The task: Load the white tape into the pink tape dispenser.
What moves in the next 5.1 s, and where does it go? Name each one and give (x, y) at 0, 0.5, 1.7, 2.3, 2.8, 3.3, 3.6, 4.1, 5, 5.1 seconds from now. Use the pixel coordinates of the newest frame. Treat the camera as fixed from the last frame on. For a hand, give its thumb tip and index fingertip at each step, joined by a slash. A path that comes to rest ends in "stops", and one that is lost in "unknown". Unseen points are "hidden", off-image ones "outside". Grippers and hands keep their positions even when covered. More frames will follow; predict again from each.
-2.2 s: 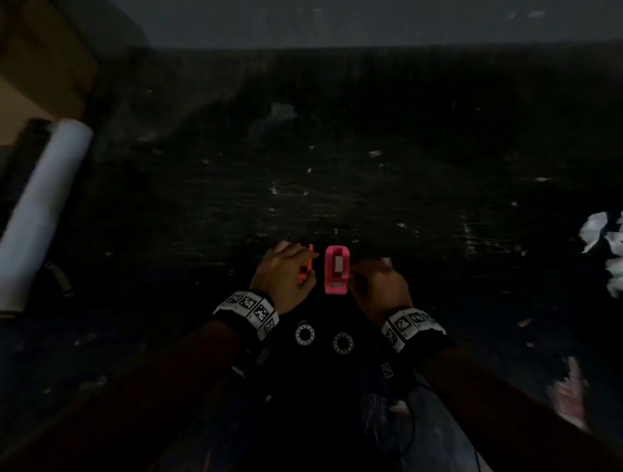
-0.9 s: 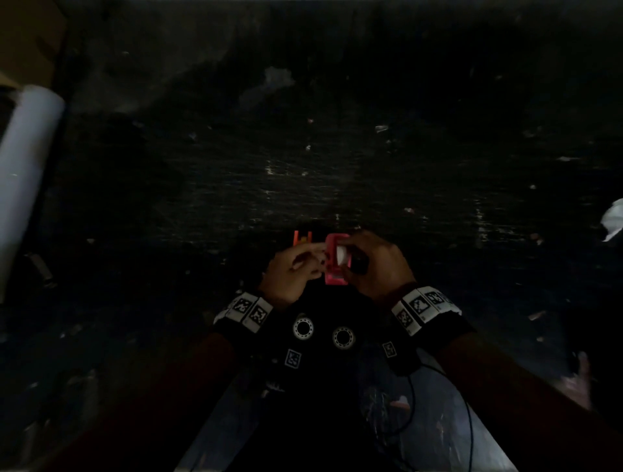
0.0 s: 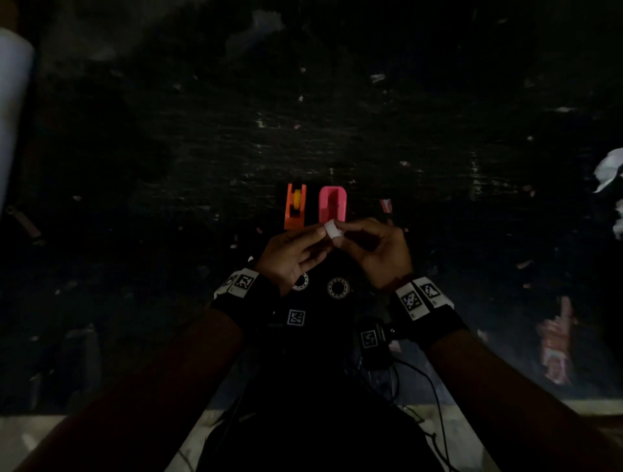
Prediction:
white tape roll: (338, 288) (338, 288) (338, 240) (340, 241) (336, 243) (333, 242) (339, 230) (335, 203) stops
nearly empty tape core: (332, 230) (372, 260) hidden hidden hidden hidden hidden (368, 257) stops
small tape spindle: (324, 232) (304, 243) (305, 246) (319, 236) (327, 241) hidden hidden hidden hidden hidden
left hand: (322, 232)/(329, 226) (298, 248)/(300, 238) (299, 251)/(303, 238) (313, 237)/(316, 222) (323, 243)/(327, 228) (328, 243)/(328, 229) (330, 230)/(333, 221) (333, 202)/(331, 196) stops
right hand: (338, 240)/(339, 226) (372, 278)/(376, 264) (346, 233)/(337, 236) (349, 228)/(334, 233) (341, 226)/(329, 239) (340, 231)/(338, 229) (337, 230)/(341, 218) (334, 204)/(336, 193) (334, 215)/(331, 189) (332, 214)/(333, 191)

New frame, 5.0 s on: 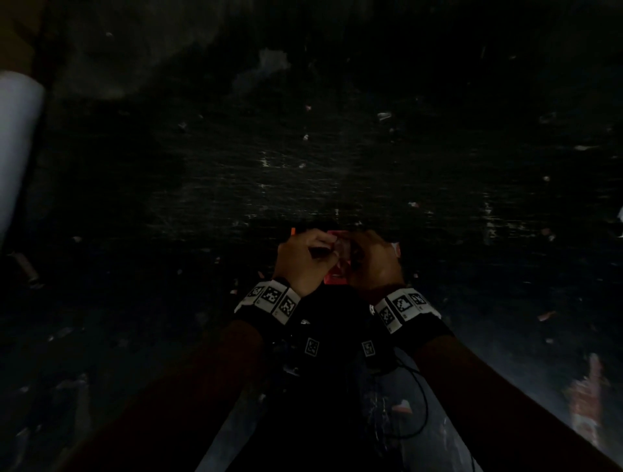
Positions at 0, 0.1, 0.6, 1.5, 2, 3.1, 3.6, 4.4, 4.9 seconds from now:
left hand: (334, 254)/(336, 242) (335, 251)/(335, 240) (341, 277)/(340, 228) (332, 283)/(330, 237) (339, 281)/(336, 230) (342, 282)/(333, 233) (341, 282)/(334, 230) (340, 283)/(339, 235) (338, 284)/(338, 233)
right hand: (339, 264)/(336, 236) (337, 263)/(338, 237) (338, 257)/(337, 238) (336, 261)/(336, 252) (334, 260)/(334, 242) (342, 263)/(344, 245) (344, 261)/(340, 245) (347, 276)/(347, 271) (346, 293)/(348, 297)

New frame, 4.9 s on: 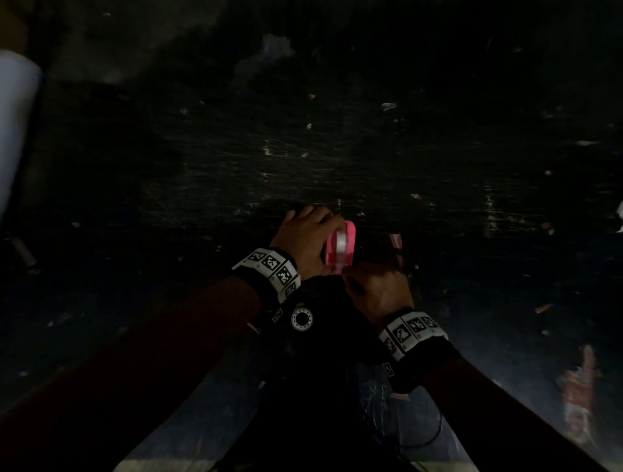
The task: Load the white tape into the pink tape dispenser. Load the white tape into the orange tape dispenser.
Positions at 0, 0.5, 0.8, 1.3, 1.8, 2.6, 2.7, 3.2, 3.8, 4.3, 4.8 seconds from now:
orange tape dispenser body: hidden hidden hidden (307, 245) (310, 255) (332, 266) (333, 268) (333, 273) (330, 290) (341, 285) (347, 300)
orange dispenser side cover: hidden hidden hidden (294, 244) (285, 268) (230, 291) (225, 298) (217, 319) stops
yellow tape roll: hidden hidden hidden (306, 235) (306, 242) (332, 252) (334, 252) (333, 258) (325, 276) (278, 302) hidden
left hand: (340, 274)/(341, 222) (337, 273)/(341, 221) (332, 274)/(337, 219) (303, 274)/(310, 220) (308, 290)/(311, 222) (259, 276)/(259, 236) (251, 279)/(253, 248) (283, 302)/(272, 285) (320, 280)/(322, 263) (288, 306)/(286, 305) (320, 323)/(296, 308)
right hand: (348, 282)/(349, 286) (343, 272)/(352, 266) (346, 271)/(349, 267) (343, 272)/(347, 263) (316, 267)/(329, 222) (332, 282)/(334, 237) (329, 281)/(336, 236) (332, 285)/(339, 240) (330, 304)/(332, 256) (336, 300)/(345, 250) (344, 314)/(354, 264)

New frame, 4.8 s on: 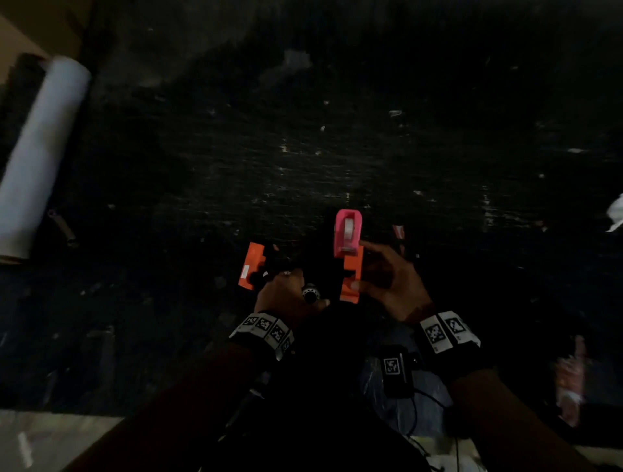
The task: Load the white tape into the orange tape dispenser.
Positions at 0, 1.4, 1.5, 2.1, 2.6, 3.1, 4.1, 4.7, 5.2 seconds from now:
orange tape dispenser body: (352, 274) (327, 281) (326, 279) (323, 277) (321, 269) (326, 269) (318, 259) (306, 219) (304, 215)
orange dispenser side cover: (251, 266) (251, 266) (251, 266) (251, 255) (301, 261) (307, 260) (311, 252) (302, 223) (303, 225)
white tape roll: (311, 294) (325, 267) (325, 264) (326, 264) (325, 252) (329, 252) (323, 244) (311, 220) (311, 222)
left hand: (327, 299)/(305, 286) (322, 284)/(323, 242) (307, 275)/(310, 236) (262, 268)/(259, 234) (302, 268)/(307, 227) (307, 266)/(311, 225) (315, 259)/(314, 220) (304, 236)/(303, 205) (298, 261)/(311, 203)
right hand: (350, 285)/(359, 243) (327, 288)/(333, 243) (329, 287)/(334, 242) (327, 288)/(334, 242) (327, 277)/(331, 229) (331, 277)/(334, 229) (324, 270)/(332, 223) (314, 235)/(319, 205) (317, 231)/(320, 209)

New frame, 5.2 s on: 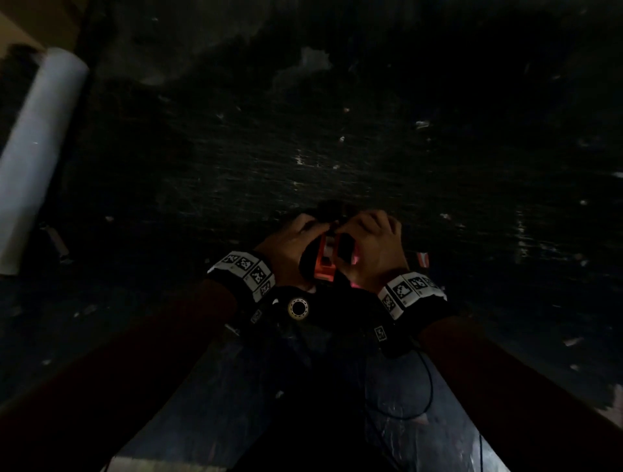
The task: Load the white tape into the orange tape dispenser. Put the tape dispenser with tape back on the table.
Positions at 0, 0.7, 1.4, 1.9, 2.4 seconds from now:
nearly empty tape core: hidden (404, 317) (405, 320) (405, 322) (281, 268)
yellow tape roll: (298, 308) (298, 308) (298, 308) (299, 308) (250, 261)
left hand: (313, 292)/(329, 226) (317, 283)/(338, 229) (311, 287)/(316, 228) (303, 321)/(305, 304) (260, 269)/(256, 253)
right hand: (335, 261)/(339, 235) (330, 294)/(329, 292) (359, 319)/(362, 319) (400, 341)/(408, 318) (289, 279)/(290, 263)

